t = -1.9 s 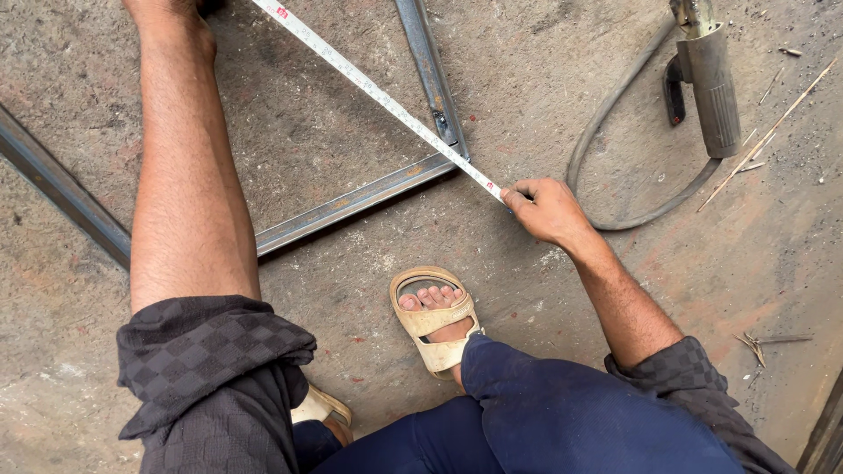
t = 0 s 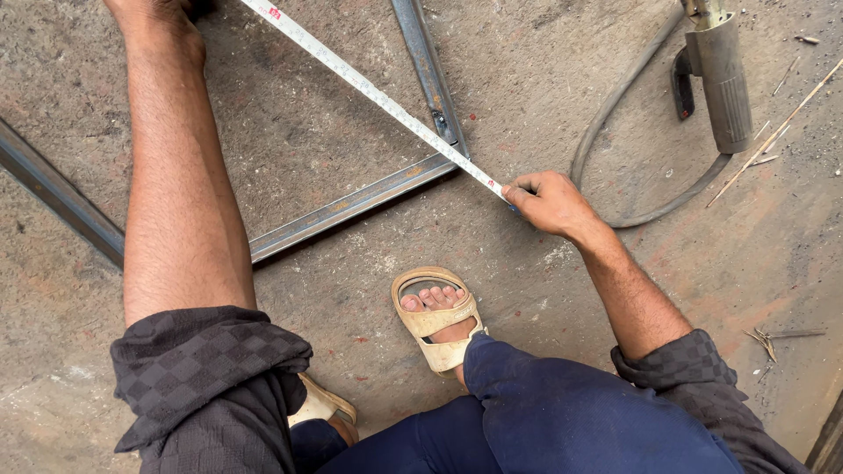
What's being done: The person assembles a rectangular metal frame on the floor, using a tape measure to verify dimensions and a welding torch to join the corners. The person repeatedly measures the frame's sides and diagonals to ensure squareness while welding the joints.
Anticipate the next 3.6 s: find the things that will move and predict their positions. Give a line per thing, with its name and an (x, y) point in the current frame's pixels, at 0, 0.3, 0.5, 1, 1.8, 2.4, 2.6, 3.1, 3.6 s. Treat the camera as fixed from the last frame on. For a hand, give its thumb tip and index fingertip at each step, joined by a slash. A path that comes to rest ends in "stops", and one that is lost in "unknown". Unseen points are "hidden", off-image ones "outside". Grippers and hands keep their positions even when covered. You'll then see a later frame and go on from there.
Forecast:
blue tape measure: (527, 200) (527, 200) (529, 201) (521, 209) (297, 240) (150, 353) (158, 364) (148, 365) (150, 364)
right hand: (505, 191)/(512, 202) (506, 190)/(513, 202) (507, 191)/(512, 202) (506, 204)/(508, 206) (281, 184)/(266, 178) outside outside outside outside

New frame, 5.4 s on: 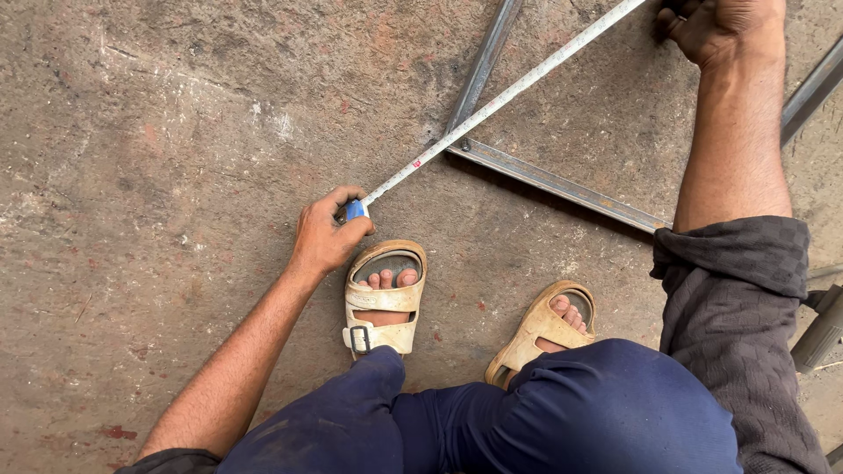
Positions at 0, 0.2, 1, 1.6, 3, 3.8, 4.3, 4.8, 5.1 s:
blue tape measure: (356, 211) (364, 208) (329, 17) outside (364, 11) (364, 11) (364, 11) (418, 3) (492, 113)
rectangular steel frame: (645, 79) (645, 79) (645, 79) (664, 58) (751, 44) (787, 27) (768, 31) outside outside
left hand: (368, 225)/(362, 198) (376, 219)/(371, 194) (330, 8)/(326, 12) outside outside outside/(461, 10) outside/(465, 9) (459, 27)/outside (532, 120)/(514, 19)

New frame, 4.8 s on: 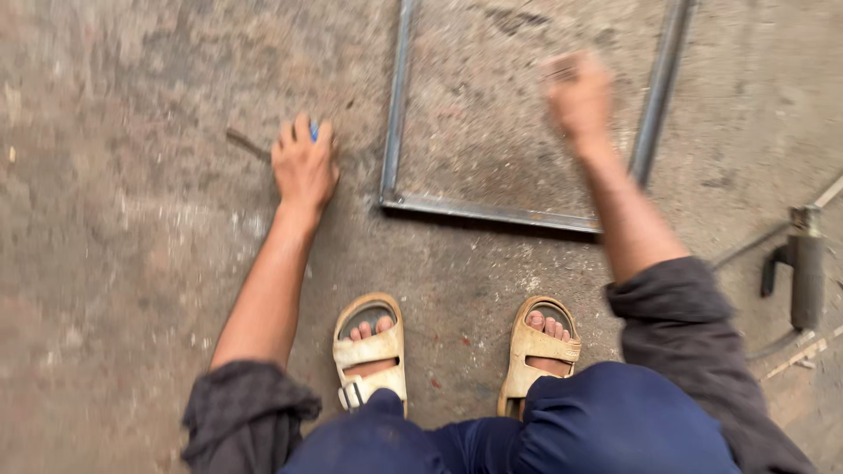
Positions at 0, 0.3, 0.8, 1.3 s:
blue tape measure: (310, 134) (375, 192) (283, 234) (328, 227)
left hand: (338, 142)/(324, 118) (390, 190)/(351, 130) (302, 222)/(298, 217) (334, 223)/(329, 210)
right hand: (545, 74)/(555, 69) (387, 168)/(388, 186) (587, 42)/(570, 52) (408, 143)/(403, 162)

